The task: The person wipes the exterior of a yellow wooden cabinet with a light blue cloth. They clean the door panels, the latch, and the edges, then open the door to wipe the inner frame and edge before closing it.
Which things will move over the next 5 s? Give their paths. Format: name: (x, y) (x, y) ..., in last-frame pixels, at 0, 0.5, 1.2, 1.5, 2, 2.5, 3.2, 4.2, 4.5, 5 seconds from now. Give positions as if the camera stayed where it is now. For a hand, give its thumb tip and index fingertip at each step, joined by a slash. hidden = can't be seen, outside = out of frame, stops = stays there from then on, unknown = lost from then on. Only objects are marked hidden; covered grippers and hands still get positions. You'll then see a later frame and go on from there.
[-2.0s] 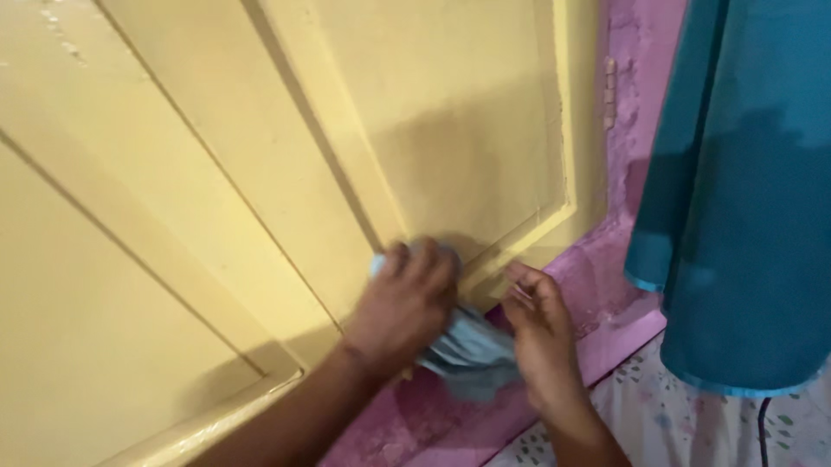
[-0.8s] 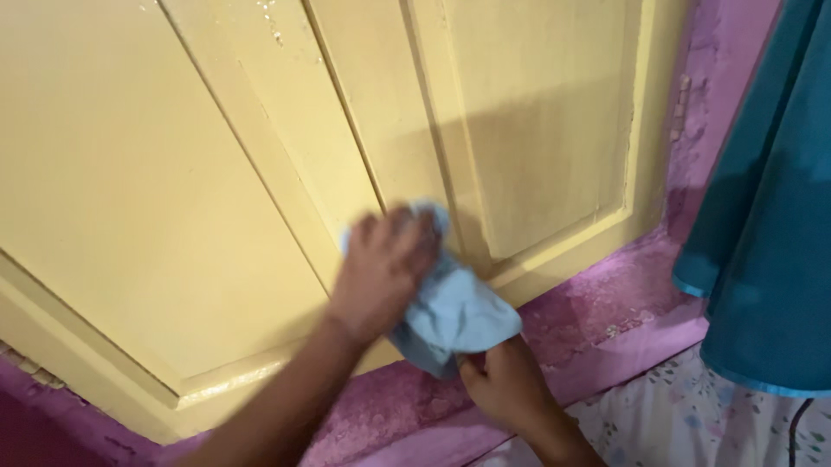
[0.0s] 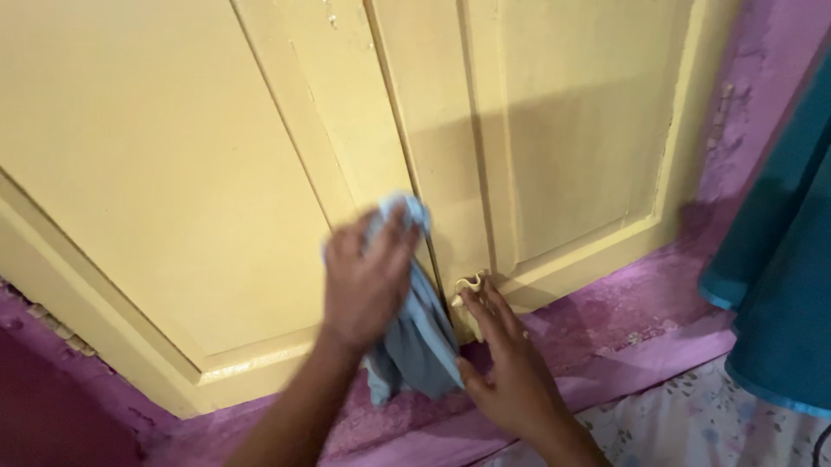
light blue cloth: (409, 318) (383, 278) (406, 332) (379, 283) (391, 327) (423, 356) (404, 374) (382, 381) (279, 417) (295, 406)
left hand: (403, 254)/(417, 220) (352, 200)/(378, 167) (398, 300)/(402, 246) (330, 215)/(329, 170) (354, 254)/(360, 230) (417, 328)/(422, 292) (377, 341)/(380, 309) (336, 358)/(351, 331) (220, 398)/(225, 365) (376, 364)/(370, 337)
right hand: (457, 361)/(466, 283) (450, 375)/(455, 290) (455, 375)/(447, 291) (452, 376)/(450, 294) (454, 382)/(443, 294) (450, 378)/(439, 297) (447, 381)/(443, 297) (445, 379)/(436, 299) (440, 384)/(434, 300) (395, 414)/(381, 329)

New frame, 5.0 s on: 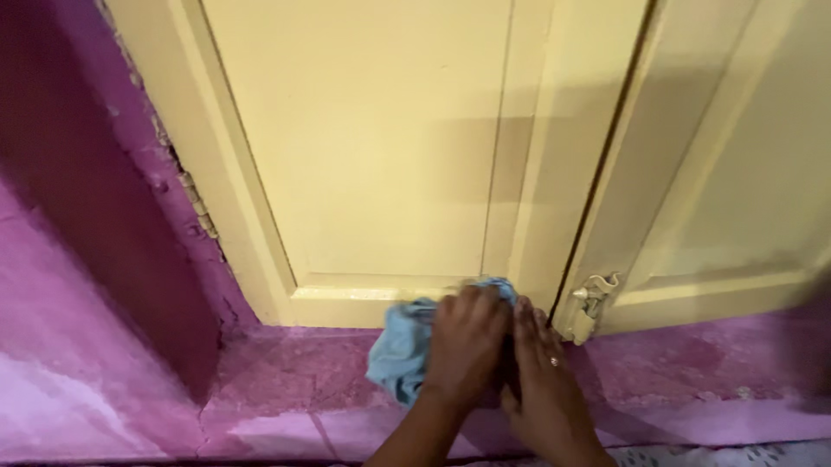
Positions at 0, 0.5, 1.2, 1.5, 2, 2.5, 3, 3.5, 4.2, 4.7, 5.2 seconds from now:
light blue cloth: (413, 344) (354, 360) (254, 339) (251, 337) (308, 327) (310, 241) (276, 243) (272, 246) (275, 253) (235, 215) (296, 320)
left hand: (498, 332)/(500, 305) (289, 313)/(303, 288) (259, 300)/(268, 270) (271, 332)/(281, 297) (272, 311)/(232, 260) (259, 315)/(219, 268) (258, 321)/(221, 274) (247, 322)/(210, 274) (210, 324)/(181, 261) (184, 311)/(170, 267) (197, 324)/(194, 280)
right hand: (505, 385)/(521, 301) (484, 384)/(491, 310) (374, 368)/(379, 290) (307, 395)/(310, 313) (371, 322)/(366, 295) (302, 271)/(256, 219) (264, 262)/(221, 196) (267, 266)/(224, 194) (237, 274)/(222, 210) (201, 231)/(174, 183) (292, 329)/(288, 299)

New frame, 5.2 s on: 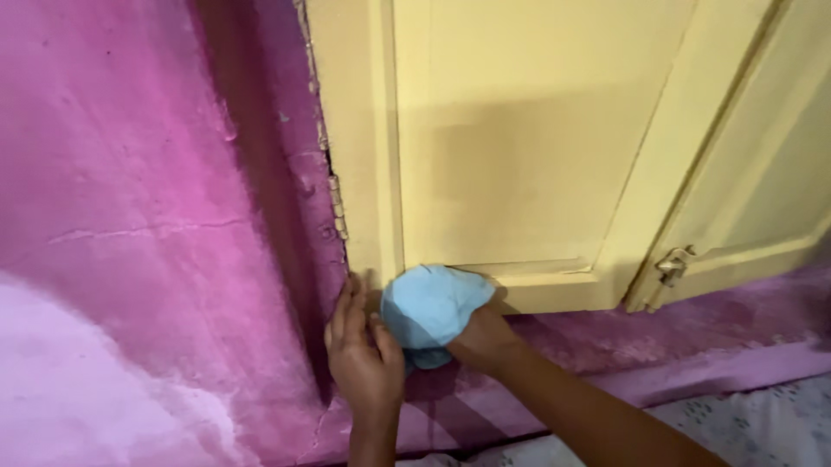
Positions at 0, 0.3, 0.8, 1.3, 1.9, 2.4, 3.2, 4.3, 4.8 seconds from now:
light blue cloth: (431, 311) (539, 314) (498, 301) (597, 303) (468, 300) (576, 325) (550, 320) (579, 314) (470, 306)
left hand: (372, 317)/(363, 275) (400, 325)/(400, 285) (434, 325)/(431, 281) (430, 319)/(429, 283) (414, 322)/(406, 282) (414, 318)/(409, 280) (415, 321)/(414, 284) (416, 325)/(425, 266) (423, 321)/(431, 266)
right hand: (430, 320)/(418, 293) (533, 321)/(526, 301) (488, 321)/(467, 299) (594, 320)/(584, 295) (479, 319)/(460, 294) (592, 324)/(577, 293) (588, 326)/(576, 322) (607, 327)/(605, 319) (492, 314)/(484, 307)

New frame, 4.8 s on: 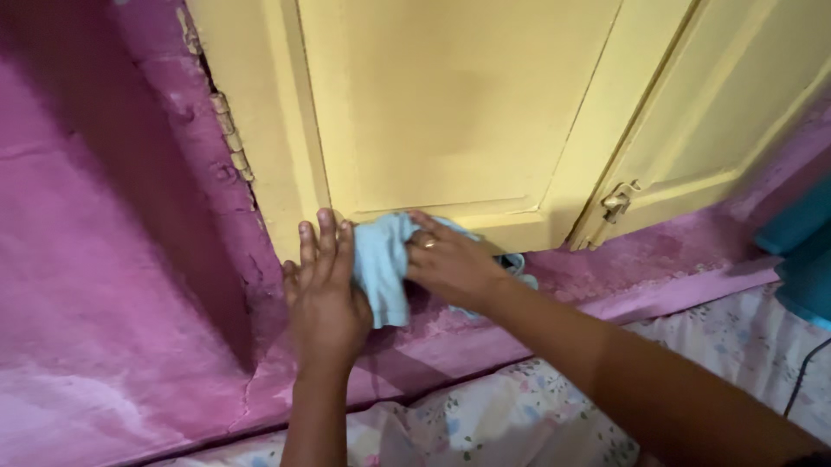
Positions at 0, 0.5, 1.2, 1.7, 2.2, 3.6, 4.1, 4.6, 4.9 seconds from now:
light blue cloth: (396, 263) (509, 261) (480, 261) (522, 229) (470, 211) outside outside outside outside
left hand: (340, 287)/(343, 222) (340, 287)/(344, 224) (336, 286)/(342, 223) (349, 275)/(342, 202) (331, 302)/(319, 238) outside outside unknown
right hand: (420, 270)/(411, 262) (528, 267)/(524, 262) (511, 254)/(501, 257) (510, 231)/(497, 211) (495, 201)/(477, 207) outside outside outside outside

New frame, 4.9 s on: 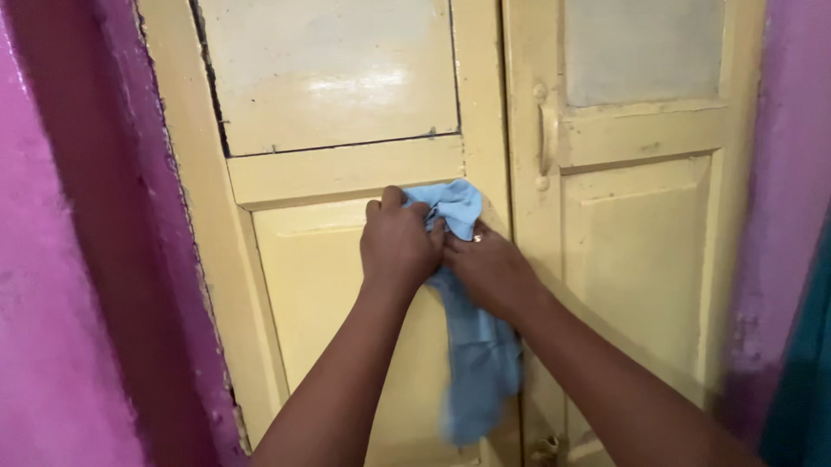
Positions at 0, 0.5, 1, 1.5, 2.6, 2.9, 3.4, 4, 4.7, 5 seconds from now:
light blue cloth: (465, 298) (502, 345) (504, 412) (532, 331) (541, 275) (543, 283) (535, 350) (542, 315) (552, 255) (553, 324)
left hand: (437, 225)/(424, 214) (462, 284)/(460, 272) (462, 425)/(459, 404) (553, 352)/(518, 315) (536, 243)/(538, 208) (539, 253)/(541, 222) (531, 362)/(536, 330) (533, 309)/(536, 274) (535, 226)/(538, 193) (537, 325)/(540, 292)
right hand: (463, 261)/(435, 242) (509, 312)/(476, 291) (505, 375)/(486, 357) (561, 342)/(554, 331) (519, 279)/(532, 236) (528, 281)/(535, 254) (531, 388)/(543, 355) (529, 320)/(550, 294) (519, 259)/(535, 217) (527, 342)/(549, 303)

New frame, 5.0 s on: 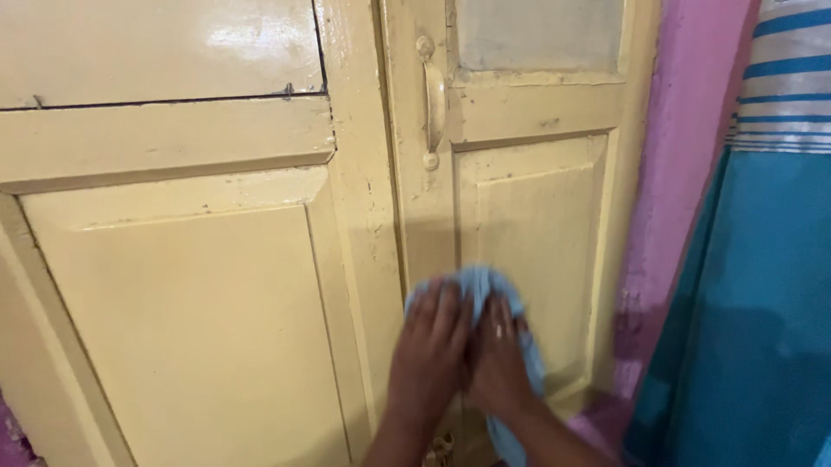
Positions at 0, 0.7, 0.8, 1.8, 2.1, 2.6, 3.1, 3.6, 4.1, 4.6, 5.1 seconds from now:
light blue cloth: (480, 331) (485, 252) (482, 273) (478, 308) (464, 380) (485, 255) (513, 310) (537, 221) (524, 251) stops
left hand: (463, 341)/(465, 299) (453, 219)/(457, 174) (453, 249)/(457, 206) (452, 297)/(456, 255) (452, 414)/(455, 376) (459, 217)/(461, 183) (490, 288)/(483, 258) (455, 180)/(468, 139) (452, 178)/(462, 144) (453, 178)/(460, 139) (451, 178)/(459, 130)
right hand: (452, 349)/(474, 300) (438, 252)/(451, 204) (439, 273)/(456, 222) (443, 315)/(465, 255) (464, 439)/(462, 383) (454, 244)/(464, 189) (477, 311)/(492, 280) (497, 194)/(521, 177) (491, 201)/(525, 164) (492, 203)/(527, 162) (481, 209)/(511, 164)

